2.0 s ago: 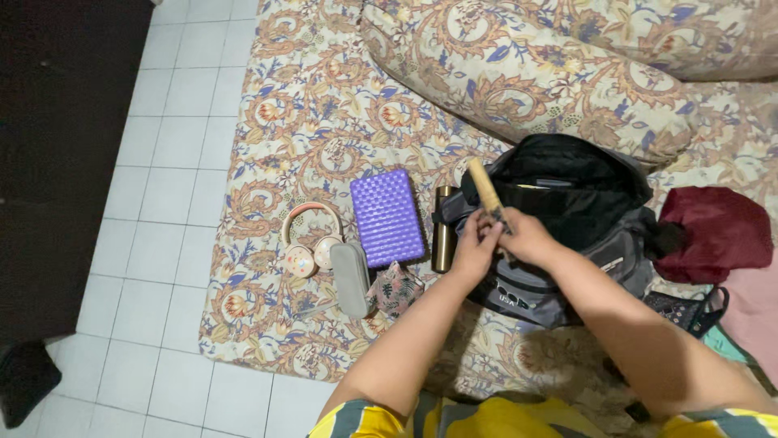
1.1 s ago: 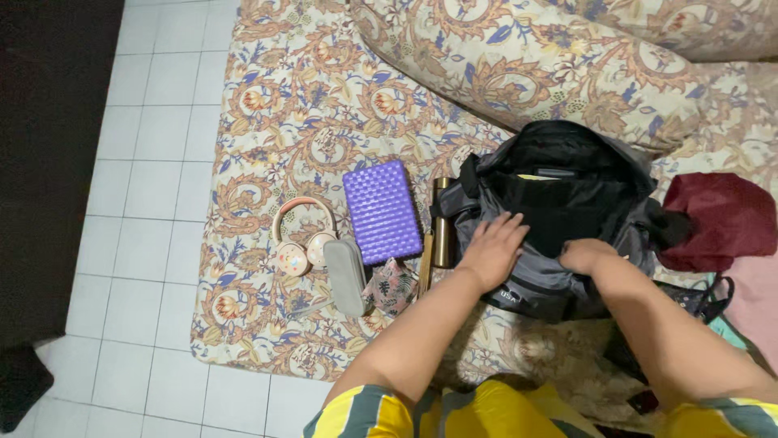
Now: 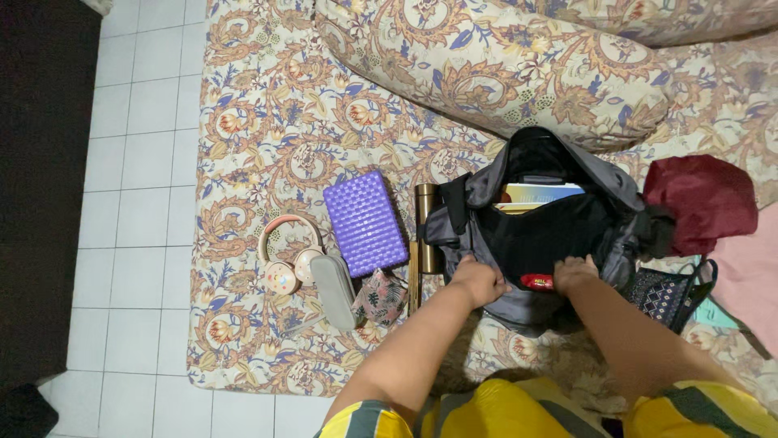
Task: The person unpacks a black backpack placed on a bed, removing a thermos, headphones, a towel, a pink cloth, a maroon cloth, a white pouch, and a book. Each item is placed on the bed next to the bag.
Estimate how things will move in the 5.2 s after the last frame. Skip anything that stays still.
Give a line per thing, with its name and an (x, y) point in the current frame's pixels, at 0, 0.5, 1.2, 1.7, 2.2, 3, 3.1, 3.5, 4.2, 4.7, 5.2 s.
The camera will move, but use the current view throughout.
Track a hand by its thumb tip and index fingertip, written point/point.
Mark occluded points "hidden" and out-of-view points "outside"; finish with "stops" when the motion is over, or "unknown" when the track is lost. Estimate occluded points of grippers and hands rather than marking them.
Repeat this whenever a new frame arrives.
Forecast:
red snack packet: (537, 281) (543, 236) (413, 226) (414, 239) (417, 257) stops
stack of yellow and blue books: (537, 196) (537, 196) (537, 196) (537, 196) (537, 196) (536, 222) (535, 221) (539, 227) (548, 224) (552, 179) (458, 159)
black and grey backpack: (543, 231) (539, 222) (535, 219) (537, 219) (540, 222) (547, 232) (547, 232) (549, 233) (553, 233) (543, 240) (524, 222)
left hand: (508, 292)/(496, 291) (509, 273)/(504, 251) (436, 252)/(409, 246) (441, 252)/(402, 248) (490, 242)/(497, 205) (493, 259)/(497, 254) (494, 260)/(496, 257) (500, 251)/(498, 250) (498, 252)/(497, 249) (513, 235)/(481, 202) (446, 209)/(416, 193)
right hand: (556, 276)/(556, 269) (571, 232)/(553, 214) (449, 217)/(430, 201) (544, 226)/(537, 185) (537, 220)/(525, 192) (534, 244)/(528, 199) (535, 245)/(529, 208) (545, 248)/(536, 227) (563, 229)/(568, 223) (623, 189)/(621, 167) (507, 150)/(509, 122)

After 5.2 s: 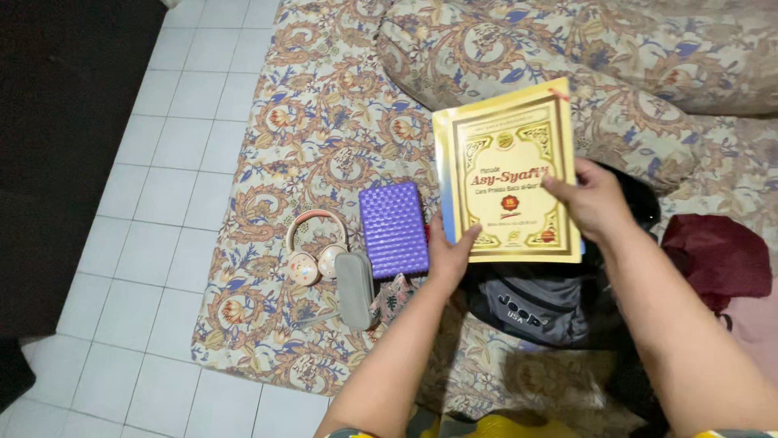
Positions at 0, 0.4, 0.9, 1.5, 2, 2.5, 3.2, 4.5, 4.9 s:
stack of yellow and blue books: (508, 176) (419, 224) (404, 230) (396, 233) stops
black tablet: hidden hidden hidden hidden (565, 259) (556, 271) (568, 275) (404, 238) (401, 240)
black and grey backpack: (553, 265) (553, 265) (553, 265) (561, 250) (577, 268) (574, 272) (578, 281) (559, 241) (558, 250)
left hand: (477, 227)/(448, 209) (390, 252)/(376, 243) (386, 262)/(363, 257) (472, 254)/(467, 229) (539, 288)/(526, 287) (535, 307)/(522, 305) (533, 288)/(520, 287) (388, 252)/(368, 254) (386, 261)/(366, 257)
right hand: (545, 180)/(549, 157) (450, 246)/(454, 230) (434, 261)/(433, 234) (556, 249)/(565, 239) (557, 292)/(551, 292) (557, 285)/(559, 239) (568, 289)/(571, 271) (427, 256)/(430, 236) (529, 200)/(531, 194)

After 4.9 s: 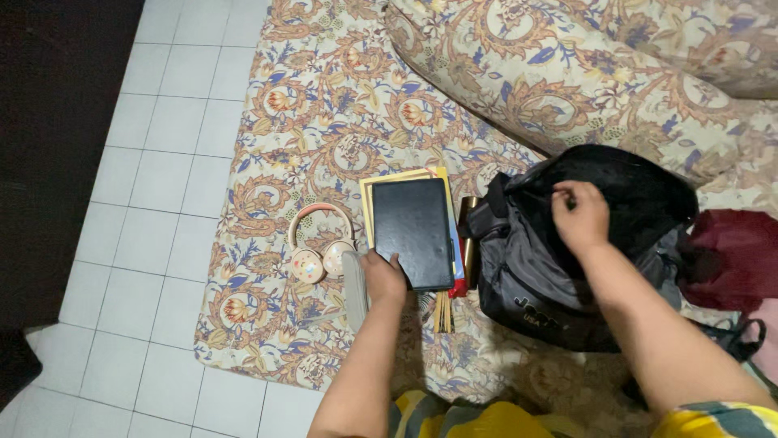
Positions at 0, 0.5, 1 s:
black and grey backpack: (583, 249) (596, 270) (591, 290)
left hand: (396, 257)/(374, 252) (563, 258)/(539, 224) (520, 280)/(524, 245)
right hand: (554, 195)/(556, 188) (586, 313)/(589, 318) (550, 313)/(561, 286)

